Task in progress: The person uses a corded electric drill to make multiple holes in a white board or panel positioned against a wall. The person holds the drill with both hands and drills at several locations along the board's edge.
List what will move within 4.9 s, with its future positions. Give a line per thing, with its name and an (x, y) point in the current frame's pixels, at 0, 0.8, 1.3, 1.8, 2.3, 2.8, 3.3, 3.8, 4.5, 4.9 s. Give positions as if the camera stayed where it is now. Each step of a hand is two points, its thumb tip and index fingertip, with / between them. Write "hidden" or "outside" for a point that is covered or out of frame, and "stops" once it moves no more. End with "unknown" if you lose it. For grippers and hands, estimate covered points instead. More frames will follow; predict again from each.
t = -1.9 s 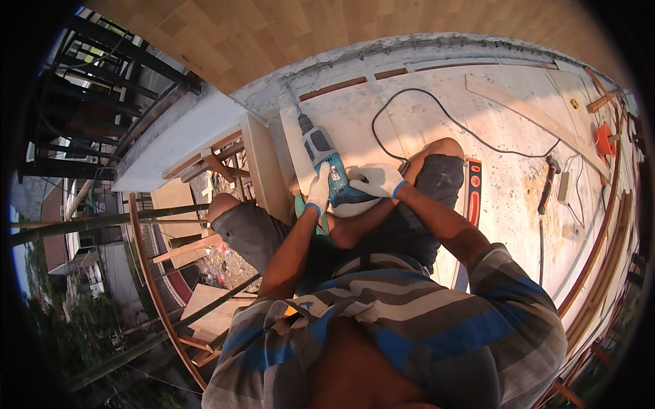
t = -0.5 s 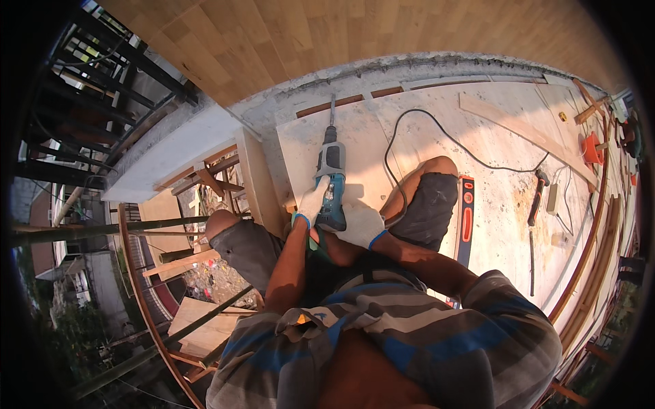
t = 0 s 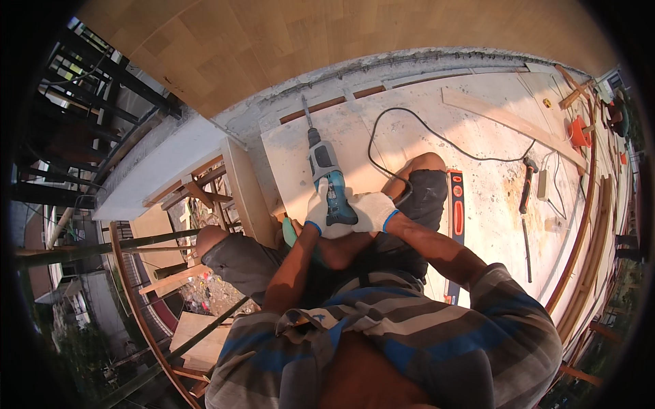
blue and gray corded electric drill: (327, 175) (343, 167) (341, 159) (331, 182) (309, 183) (310, 177) (312, 186) (308, 185) (319, 183) (313, 183)
left hand: (322, 179)/(333, 189) (338, 168)/(344, 181) (336, 156)/(332, 171) (321, 193)/(336, 200) (299, 194)/(312, 198) (293, 193)/(299, 193) (286, 194)/(294, 194) (298, 192)/(303, 198) (312, 189)/(311, 192) (295, 186)/(318, 184)
right hand: (354, 226)/(352, 205) (366, 217)/(369, 201) (330, 211)/(339, 202) (369, 233)/(365, 210) (344, 229)/(343, 211) (333, 205)/(311, 207) (334, 223)/(324, 232) (336, 223)/(329, 212) (354, 230)/(347, 204) (349, 232)/(341, 203)

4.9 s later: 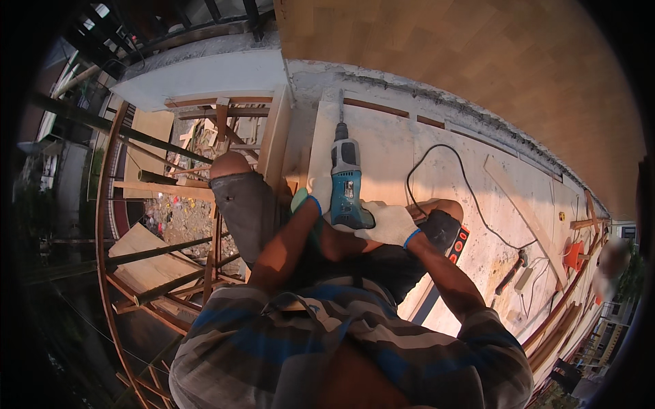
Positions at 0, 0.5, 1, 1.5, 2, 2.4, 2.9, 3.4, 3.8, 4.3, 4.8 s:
blue and gray corded electric drill: (345, 171) (347, 179) (342, 178) (342, 164) (341, 165) (328, 162) (307, 161) (338, 165) (350, 169) (355, 170) (360, 161)
left hand: (324, 164)/(344, 174) (333, 168)/(350, 180) (338, 174)/(347, 185) (320, 165)/(347, 172) (319, 179)/(342, 181) (286, 180)/(307, 174) (246, 182)/(261, 178) (337, 176)/(343, 180) (354, 185)/(357, 187) (357, 189)/(359, 190) (364, 179)/(365, 184)
right hand: (358, 232)/(362, 203) (352, 241)/(363, 211) (354, 241)/(363, 214) (352, 228)/(363, 199) (349, 225)/(362, 203) (330, 221)/(345, 210) (296, 220)/(314, 211) (341, 223)/(356, 204) (363, 226)/(372, 204) (365, 230)/(377, 207) (370, 222)/(381, 195)

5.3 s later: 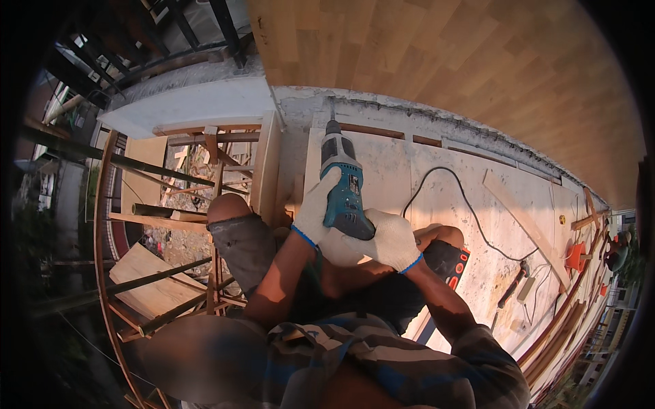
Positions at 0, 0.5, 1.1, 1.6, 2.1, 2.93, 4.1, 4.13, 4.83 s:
blue and gray corded electric drill: (341, 172) (303, 169) (289, 171) (300, 181) (291, 178) (307, 180) (340, 180) (326, 179) (354, 181)
left hand: (333, 170)/(345, 175) (279, 193)/(292, 185) (266, 186)/(278, 185) (290, 204)/(284, 189) (276, 195)/(282, 186) (298, 204)/(288, 192) (312, 160)/(346, 166) (311, 159)/(344, 165) (324, 170)/(367, 177)
right hand: (347, 240)/(361, 222) (291, 236)/(305, 224) (268, 232)/(287, 212) (295, 243)/(307, 224) (279, 234)/(292, 218) (297, 244)/(302, 226) (338, 230)/(347, 215) (337, 232)/(346, 218) (358, 242)/(367, 223)

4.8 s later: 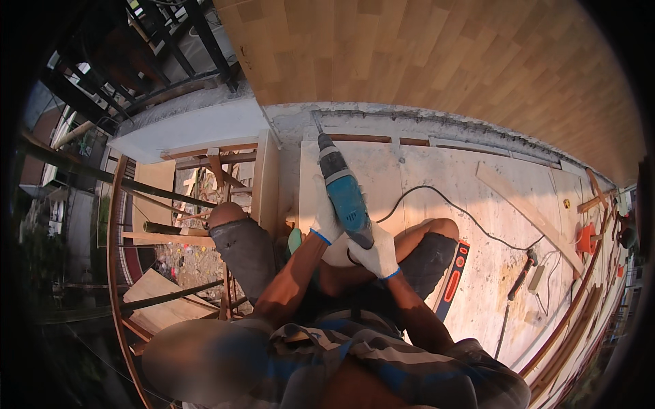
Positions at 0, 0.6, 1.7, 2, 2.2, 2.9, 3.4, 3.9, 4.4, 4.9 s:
blue and gray corded electric drill: (341, 184) (333, 182) (319, 182) (336, 187) (324, 189) (336, 186) (320, 197) (341, 186) (313, 196) (296, 198)
left hand: (312, 177)/(354, 180) (299, 174)/(345, 178) (292, 176)/(335, 176) (311, 184)/(351, 184) (297, 187)/(339, 183) (317, 186)/(351, 184) (291, 198)/(324, 191) (310, 191)/(347, 195) (286, 191)/(330, 191) (270, 193)/(312, 195)
right hand: (350, 240)/(357, 222) (338, 239)/(351, 219) (310, 232)/(324, 213) (339, 243)/(347, 227) (327, 243)/(334, 223) (335, 240)/(344, 221) (320, 247)/(333, 223) (345, 243)/(353, 228) (317, 251)/(328, 231) (291, 250)/(302, 236)

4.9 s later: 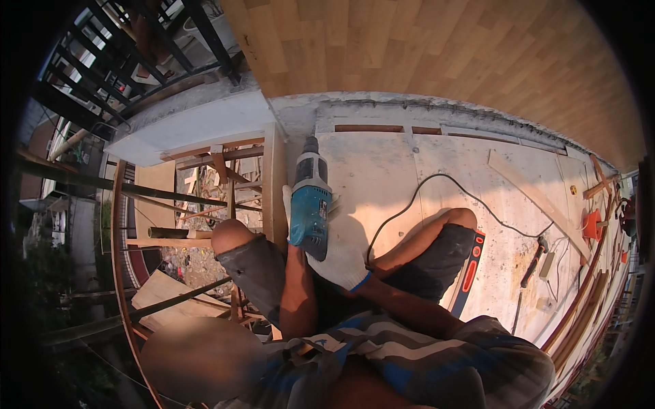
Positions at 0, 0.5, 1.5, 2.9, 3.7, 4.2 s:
blue and gray corded electric drill: (310, 194) (302, 192) (328, 189) (360, 177) (363, 151) (332, 183)
left hand: (281, 190)/(326, 190) (277, 192)/(317, 191) (294, 186)/(324, 179) (313, 178)/(356, 175) (338, 180)/(360, 178) (314, 177)/(347, 171)
right hand: (308, 250)/(319, 235) (297, 246)/(308, 221) (332, 244)/(343, 222) (367, 236)/(371, 220) (377, 197)/(383, 202) (345, 238)/(353, 212)

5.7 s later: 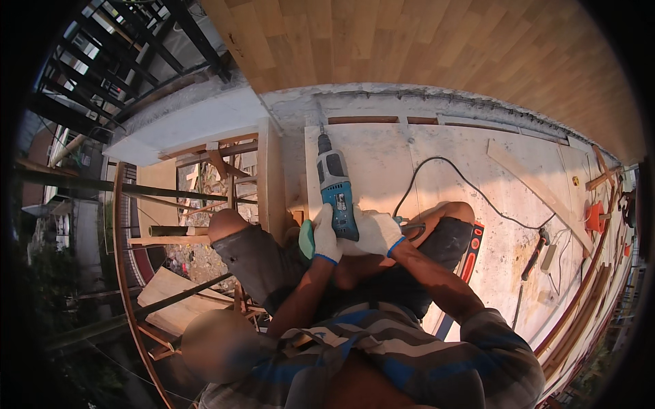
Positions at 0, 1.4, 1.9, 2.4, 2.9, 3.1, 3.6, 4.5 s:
blue and gray corded electric drill: (335, 184) (333, 199) (341, 198) (354, 189) (363, 180) (350, 182) (328, 188) (325, 195)
left hand: (329, 208)/(335, 205) (328, 216)/(331, 214) (339, 216)/(343, 217) (353, 207)/(366, 213) (365, 197)/(373, 203) (339, 204)/(346, 203) (287, 218)/(301, 215) (306, 206)/(317, 212)
right hand: (351, 242)/(356, 213) (357, 249)/(363, 236) (370, 252)/(372, 233) (389, 242)/(386, 221) (400, 226)/(402, 212) (388, 231)/(390, 217) (346, 245)/(357, 233) (337, 253)/(347, 240)

